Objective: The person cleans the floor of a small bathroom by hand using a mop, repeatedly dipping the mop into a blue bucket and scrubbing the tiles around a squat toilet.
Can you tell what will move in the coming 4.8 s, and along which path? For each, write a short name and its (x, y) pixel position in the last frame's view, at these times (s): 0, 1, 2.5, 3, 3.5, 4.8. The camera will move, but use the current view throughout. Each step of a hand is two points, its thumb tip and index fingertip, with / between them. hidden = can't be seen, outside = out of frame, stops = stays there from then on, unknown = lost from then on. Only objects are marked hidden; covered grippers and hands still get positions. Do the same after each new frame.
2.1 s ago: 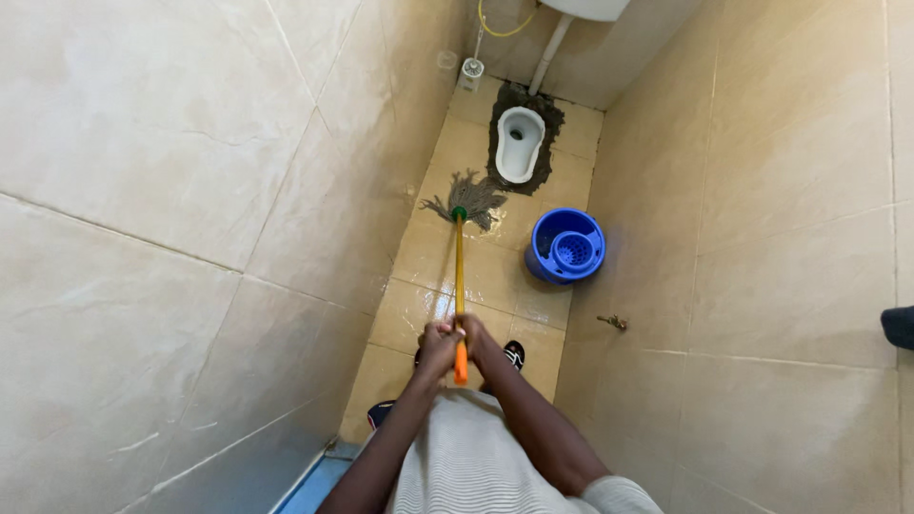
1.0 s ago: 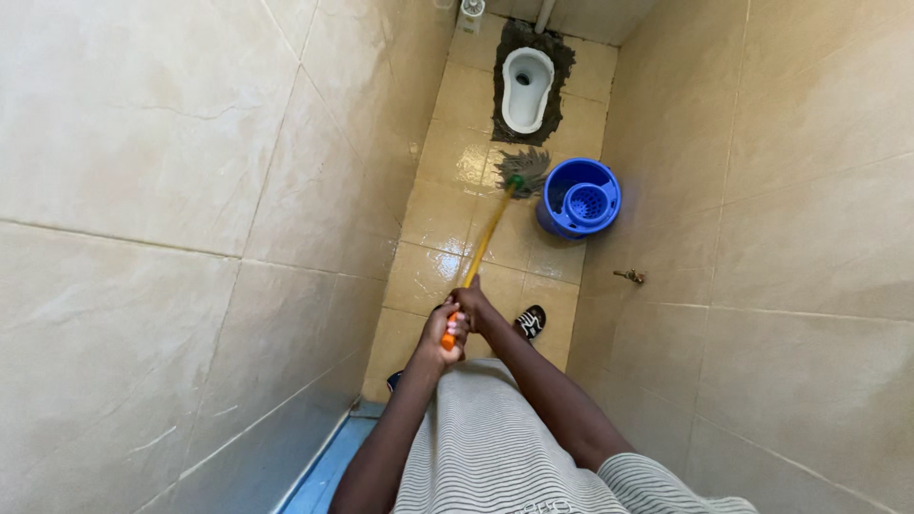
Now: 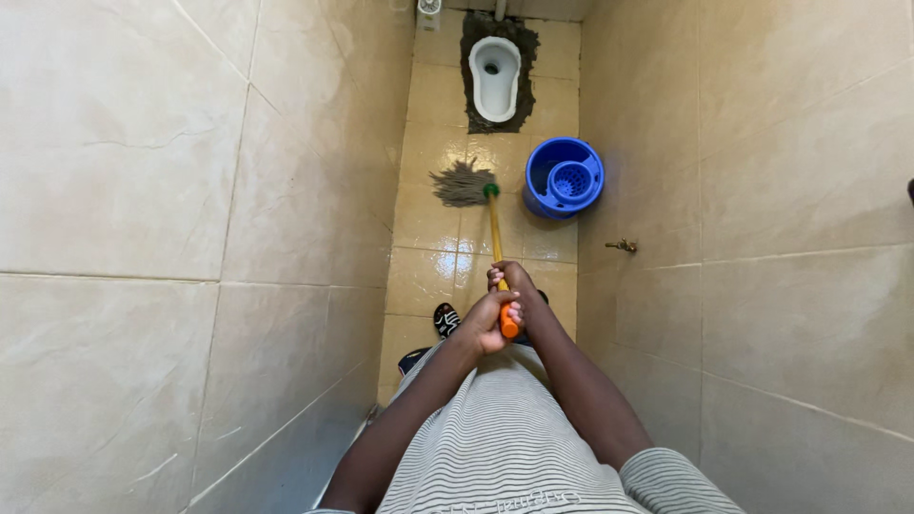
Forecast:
string mop with yellow handle: (496, 238) (482, 275) (450, 205) (467, 230) (502, 218) (522, 233)
left hand: (516, 294)/(512, 294) (547, 337)/(547, 340) (465, 257)/(465, 261) (504, 267)/(515, 277) (506, 266)/(505, 284) (559, 271)/(547, 275)
right hand: (489, 262)/(495, 266) (482, 291)/(484, 294) (527, 281)/(516, 282) (495, 254)/(479, 269) (489, 258)/(485, 268) (528, 245)/(512, 255)

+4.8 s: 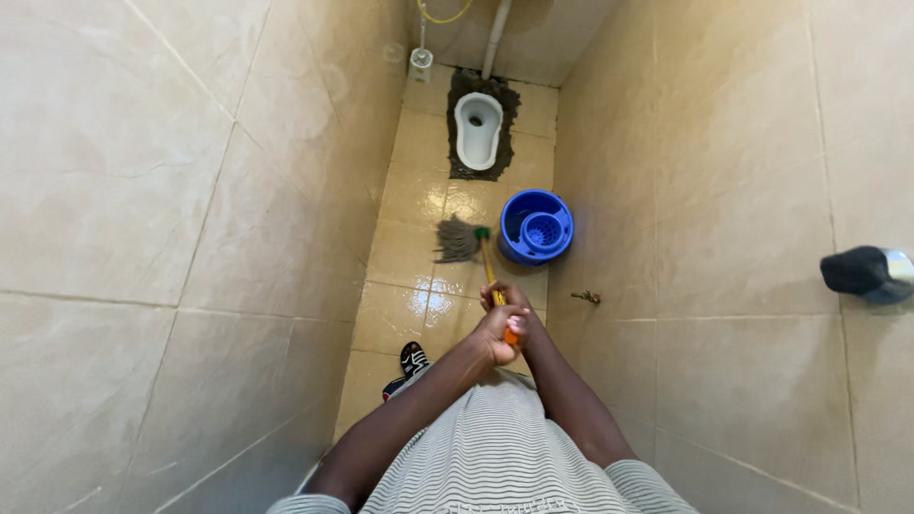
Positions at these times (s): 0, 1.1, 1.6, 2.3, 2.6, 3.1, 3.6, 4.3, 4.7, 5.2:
string mop with yellow handle: (490, 271) (427, 235) (480, 253) (461, 264) (428, 258) (454, 258) (466, 256) (450, 278) (482, 264) (521, 243)
left hand: (524, 310)/(513, 313) (459, 293)/(448, 282) (549, 292)/(543, 288) (442, 332)/(436, 334) (451, 323)/(448, 325) (506, 313)/(502, 314) (453, 323)/(442, 320) (465, 357)/(465, 358) (445, 398)/(461, 375) (401, 472)/(428, 404)
right hand: (495, 284)/(480, 292) (474, 287)/(464, 295) (504, 254)/(505, 270) (427, 302)/(430, 305) (417, 296)/(421, 301) (462, 288)/(460, 291) (440, 308)/(433, 318) (442, 306)/(442, 313) (458, 297)/(453, 295) (483, 314)/(480, 300)

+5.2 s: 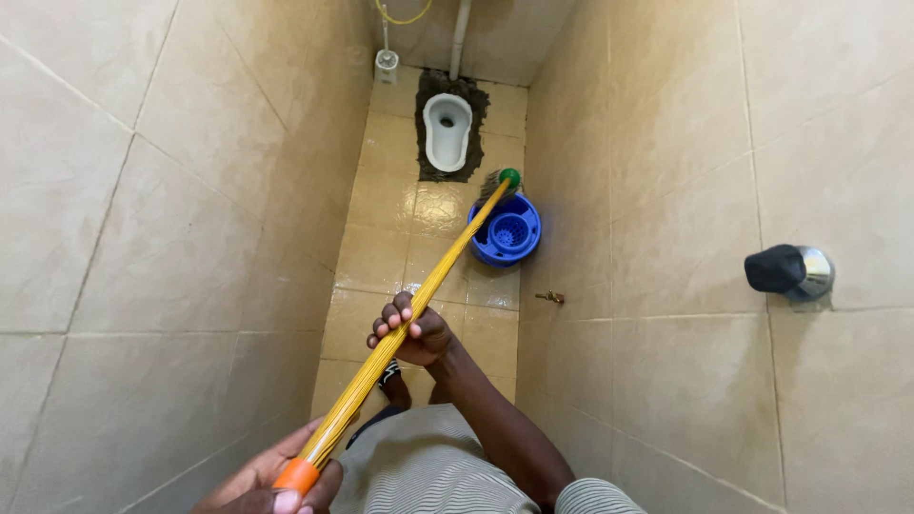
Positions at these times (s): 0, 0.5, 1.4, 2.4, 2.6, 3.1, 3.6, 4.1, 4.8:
string mop with yellow handle: (447, 261) (446, 282) (430, 295) (481, 257) (488, 269) (470, 274) (457, 269) (458, 262) (445, 227)
left hand: (291, 499)/(346, 425) (278, 418)/(334, 393) (274, 375)/(290, 372) (405, 408)/(392, 376) (390, 407)/(377, 377) (383, 346)/(376, 342) (370, 332)/(355, 359) (400, 298)/(371, 326) (330, 166)/(365, 198)
right hand: (414, 332)/(410, 318) (399, 325)/(390, 308) (398, 297)/(368, 270) (463, 260)/(432, 243) (462, 279)/(418, 246) (445, 268)/(439, 269) (440, 261)/(420, 272) (448, 249)/(442, 259) (457, 224)/(444, 220)

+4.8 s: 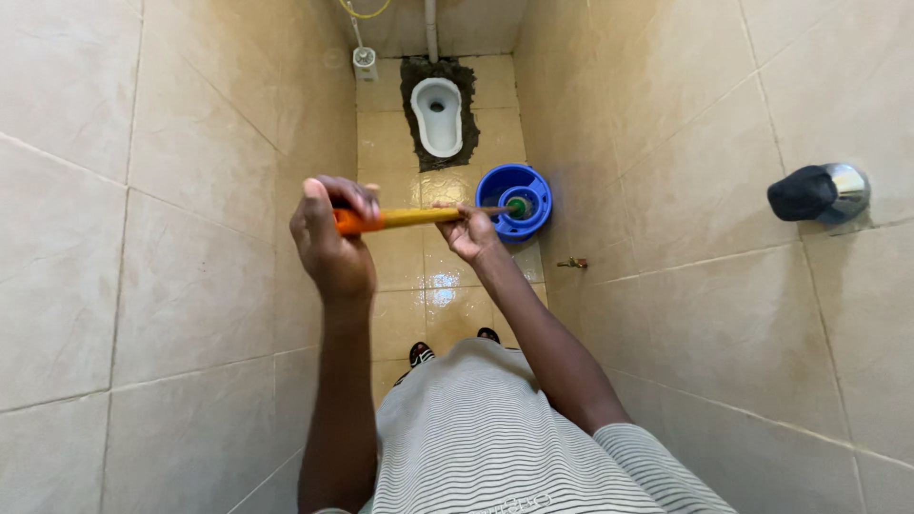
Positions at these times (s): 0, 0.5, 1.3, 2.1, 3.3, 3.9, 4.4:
string mop with yellow handle: (446, 214) (451, 222) (459, 214) (451, 191) (473, 118) (469, 146) (441, 200)
left hand: (308, 192)/(353, 214) (358, 209)/(374, 247) (384, 194)/(400, 218) (352, 143)/(391, 138) outside/(443, 30) (408, 70)/(421, 103) (362, 185)/(376, 207)
right hand: (460, 204)/(445, 203) (454, 208)/(453, 209) (467, 202)/(464, 206) (462, 195)/(464, 194) (474, 159)/(483, 163) (479, 171)/(489, 178) (468, 189)/(475, 191)

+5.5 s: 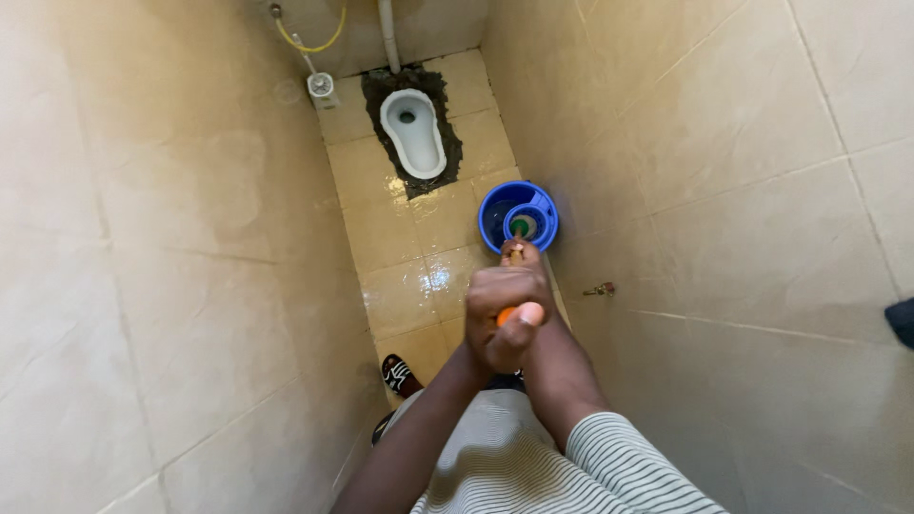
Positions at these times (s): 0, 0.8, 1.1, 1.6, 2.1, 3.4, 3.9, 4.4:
string mop with yellow handle: (516, 253) (514, 235) (511, 281) (514, 293) (534, 262) (428, 355) (477, 328) (428, 361)
left hand: (534, 318)/(534, 318) (540, 251)/(535, 261) (514, 367)/(512, 367) (538, 431)/(531, 422) (643, 386)/(622, 379) (465, 431)/(458, 433) (513, 410)/(493, 383) (457, 457)/(446, 435)
right hand: (517, 233)/(518, 241) (513, 236)/(516, 246) (511, 237)/(515, 248) (514, 251)/(512, 257) (522, 255)/(515, 243) (437, 369)/(441, 386) (484, 358)/(489, 373) (431, 406)/(434, 416)

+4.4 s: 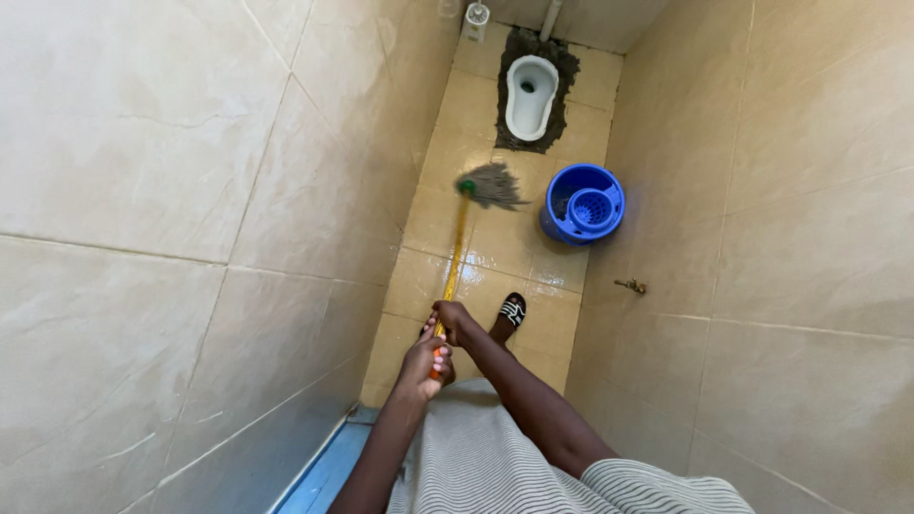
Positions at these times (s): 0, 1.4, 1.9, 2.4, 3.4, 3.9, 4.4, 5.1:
string mop with yellow handle: (457, 254) (465, 330) (514, 337) (525, 335) (448, 230) (503, 257) (512, 243) (464, 227)
left hand: (443, 339)/(440, 320) (486, 401)/(483, 393) (561, 413)/(552, 417) (476, 364)/(494, 375) (466, 295)/(456, 279) (551, 307)/(539, 313) (471, 306)/(468, 311) (456, 274)/(456, 273)
right hand: (432, 303)/(432, 311) (453, 338)/(450, 338) (512, 346)/(511, 349) (496, 335)/(494, 335) (463, 294)/(457, 298) (507, 272)/(504, 272) (477, 279)/(477, 280) (472, 257)/(463, 260)

